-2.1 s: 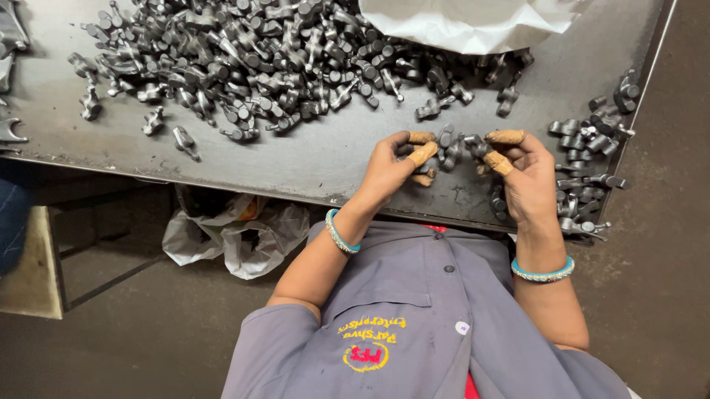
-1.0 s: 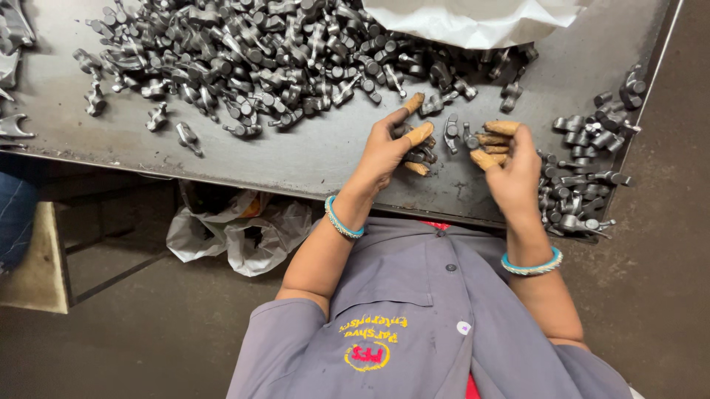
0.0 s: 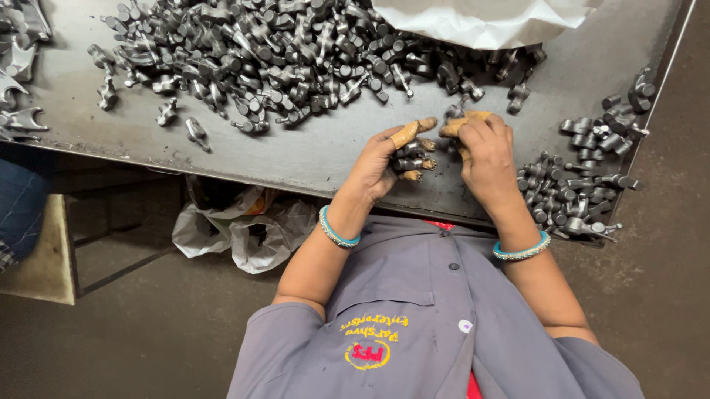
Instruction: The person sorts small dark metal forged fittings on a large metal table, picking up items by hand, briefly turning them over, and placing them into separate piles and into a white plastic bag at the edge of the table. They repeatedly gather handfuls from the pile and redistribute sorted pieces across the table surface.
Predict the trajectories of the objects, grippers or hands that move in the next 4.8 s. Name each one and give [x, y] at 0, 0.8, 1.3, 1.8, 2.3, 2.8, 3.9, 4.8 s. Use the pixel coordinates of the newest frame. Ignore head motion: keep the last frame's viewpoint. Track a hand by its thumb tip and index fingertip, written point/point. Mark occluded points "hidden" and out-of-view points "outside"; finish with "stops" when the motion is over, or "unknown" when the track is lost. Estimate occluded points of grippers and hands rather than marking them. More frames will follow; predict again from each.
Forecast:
handful of dark metal fittings: [408, 157] [443, 173] [408, 163] [433, 178] [430, 97] hidden hidden hidden
dark forged metal fitting: [455, 142] [467, 162] hidden hidden hidden hidden hidden hidden
dark forged metal fitting: [454, 113] [454, 113] [473, 143] [465, 155] hidden hidden hidden hidden
dark forged metal fitting: hidden hidden hidden hidden hidden hidden [422, 162] [408, 134]
left hand: [411, 127]/[428, 124] [440, 142]/[460, 144] [408, 130]/[432, 143] [428, 144]/[451, 142] [411, 56]/[451, 58] outside [429, 128]/[446, 141] [435, 129]/[425, 109]
right hand: [465, 147]/[455, 129] [485, 165]/[489, 144] [457, 155]/[483, 125] [480, 164]/[479, 144] [449, 106]/[459, 68] [445, 124]/[450, 92] [484, 132]/[470, 105] [463, 110]/[481, 88]

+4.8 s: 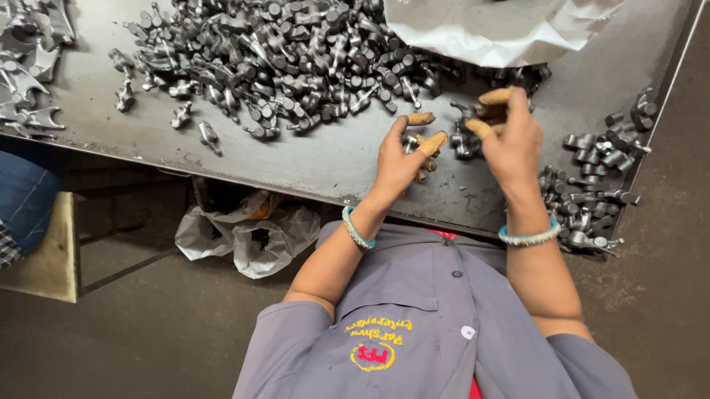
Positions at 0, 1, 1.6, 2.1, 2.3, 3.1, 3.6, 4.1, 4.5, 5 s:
dark forged metal fitting: [414, 144] [394, 135] outside hidden hidden hidden hidden hidden hidden hidden
handful of dark metal fittings: hidden hidden hidden hidden hidden [474, 168] [430, 176] [410, 169] [420, 164] outside
dark forged metal fitting: hidden hidden hidden hidden hidden hidden [469, 158] [481, 158] [490, 154] [524, 45]
left hand: [440, 140]/[431, 120] [395, 136]/[395, 130] outside unknown
right hand: [469, 122]/[486, 102] [448, 159]/[464, 126] [455, 148]/[459, 120] [446, 150]/[453, 125] [450, 157]/[452, 131] [490, 182]/[484, 165] [493, 173]/[490, 148] [481, 167]/[492, 147] [507, 157]/[498, 144] [538, 64]/[537, 40]

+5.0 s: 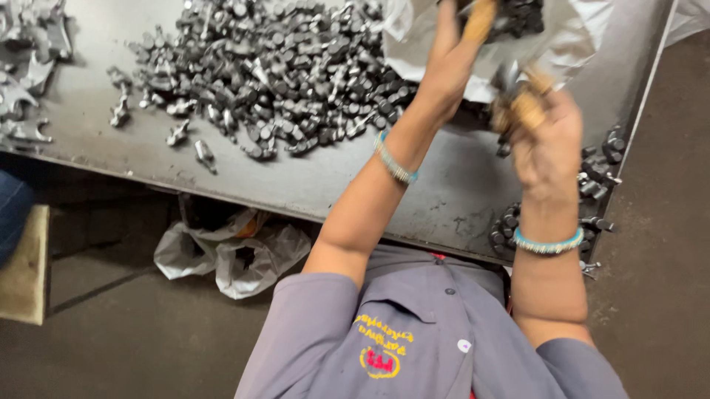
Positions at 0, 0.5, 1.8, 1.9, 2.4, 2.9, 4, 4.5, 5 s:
large pile of dark metal fittings: [288, 75] [288, 75] [374, 115] [374, 117] [351, 99] [352, 89] [383, 123] [392, 105] [387, 108]
left hand: [492, 9]/outside [301, 139]/[252, 100] [396, 191]/[362, 132] [404, 190]/[371, 130] [147, 63]/[100, 57] [191, 41]/[173, 36] [379, 223]/[335, 149] [395, 175]/[363, 111] [383, 184]/[357, 137]
right hand: [521, 100]/[519, 78] [387, 127]/[390, 97] [426, 175]/[400, 125] [433, 174]/[408, 124] [448, 168]/[434, 128] [439, 177]/[424, 131] [430, 227]/[444, 191] [436, 183]/[443, 158] [446, 207]/[454, 184]

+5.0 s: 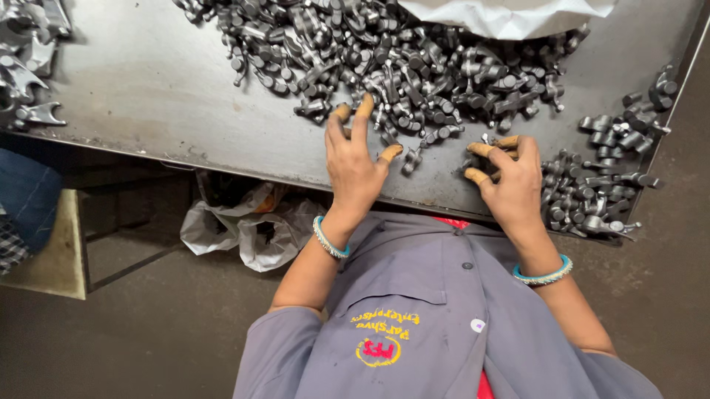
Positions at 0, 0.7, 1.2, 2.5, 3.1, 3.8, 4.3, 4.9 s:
small pile of dark metal fittings: [599, 175] [599, 175] [599, 175] [616, 150] [610, 160] stops
dark forged metal fitting: [479, 164] [490, 157] [518, 166] hidden hidden hidden hidden hidden
dark forged metal fitting: [413, 160] [467, 156] [471, 159] [471, 159] [474, 167] [479, 172] hidden hidden
handful of dark metal fittings: hidden hidden hidden hidden hidden [434, 179] [408, 157] [420, 164]
dark forged metal fitting: hidden hidden hidden hidden hidden hidden [450, 154] [482, 160]
left hand: [399, 150]/[369, 100] [457, 169]/[454, 144] [452, 162]/[457, 153] [412, 140]/[433, 152] [428, 147]/[440, 152] [436, 150]/[459, 164] [429, 157]/[430, 140] [442, 166]/[436, 142]
right hand: [467, 172]/[475, 146] [480, 169]/[509, 145] [530, 170]/[521, 151] [541, 172]/[542, 161] [489, 177]/[493, 161] [506, 177]/[490, 162] [465, 171]/[459, 148] [484, 172]/[496, 150]

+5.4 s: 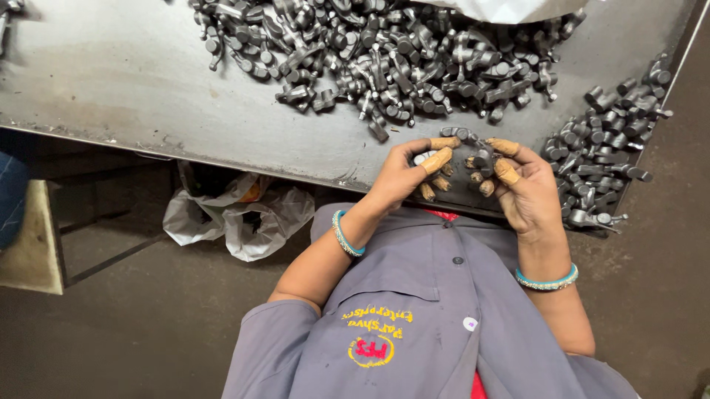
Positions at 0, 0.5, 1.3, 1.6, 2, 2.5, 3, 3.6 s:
handful of dark metal fittings: [426, 162] [425, 164] [401, 158] [407, 160] [420, 165] [431, 170] [431, 177] [425, 171]
dark forged metal fitting: [484, 161] [467, 166] hidden hidden hidden hidden hidden hidden
dark forged metal fitting: [459, 134] [459, 134] [454, 135] [466, 146] [486, 146] hidden hidden hidden
dark forged metal fitting: hidden hidden hidden hidden hidden hidden [467, 143] [489, 137]
left hand: [446, 156]/[456, 144] [440, 156]/[453, 148] [413, 139]/[426, 131] [417, 142]/[429, 135] [432, 150]/[445, 145] [428, 134]/[460, 146] [425, 145]/[462, 159] [414, 139]/[454, 151]
right hand: [502, 161]/[493, 145] [488, 169]/[484, 156] [465, 140]/[474, 125] [484, 150]/[488, 137] [511, 150]/[505, 146] [469, 101]/[532, 75] [489, 148]/[485, 133] [495, 149]/[512, 131]

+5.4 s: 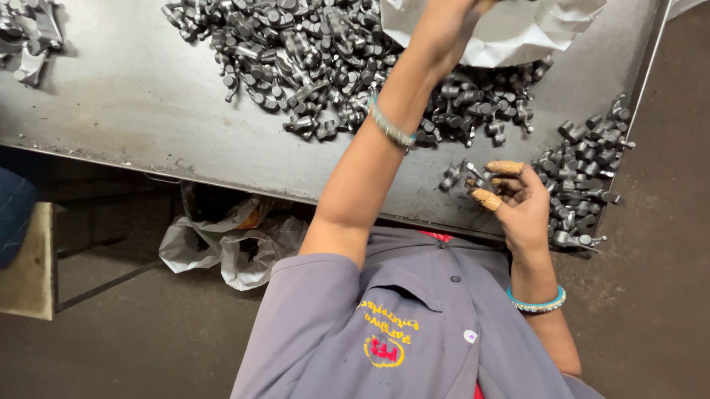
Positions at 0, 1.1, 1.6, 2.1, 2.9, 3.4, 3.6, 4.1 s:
dark forged metal fitting: [470, 180] [465, 167] [461, 172] [452, 176] [460, 179] [415, 184] [421, 180] [426, 184]
dark forged metal fitting: hidden hidden hidden [496, 131] [496, 131] [484, 120] [483, 135] [482, 177]
left hand: outside outside outside [376, 138]/[372, 126] [444, 168]/[446, 154] [423, 153]/[438, 156] [433, 167]/[440, 163] [443, 178]/[448, 169]
right hand: [479, 194]/[494, 168] [446, 183]/[459, 149] [442, 180]/[452, 160] [459, 186]/[468, 163] [480, 179]/[468, 171] [471, 127]/[480, 96] [479, 146]/[489, 126] [487, 185]/[500, 161]

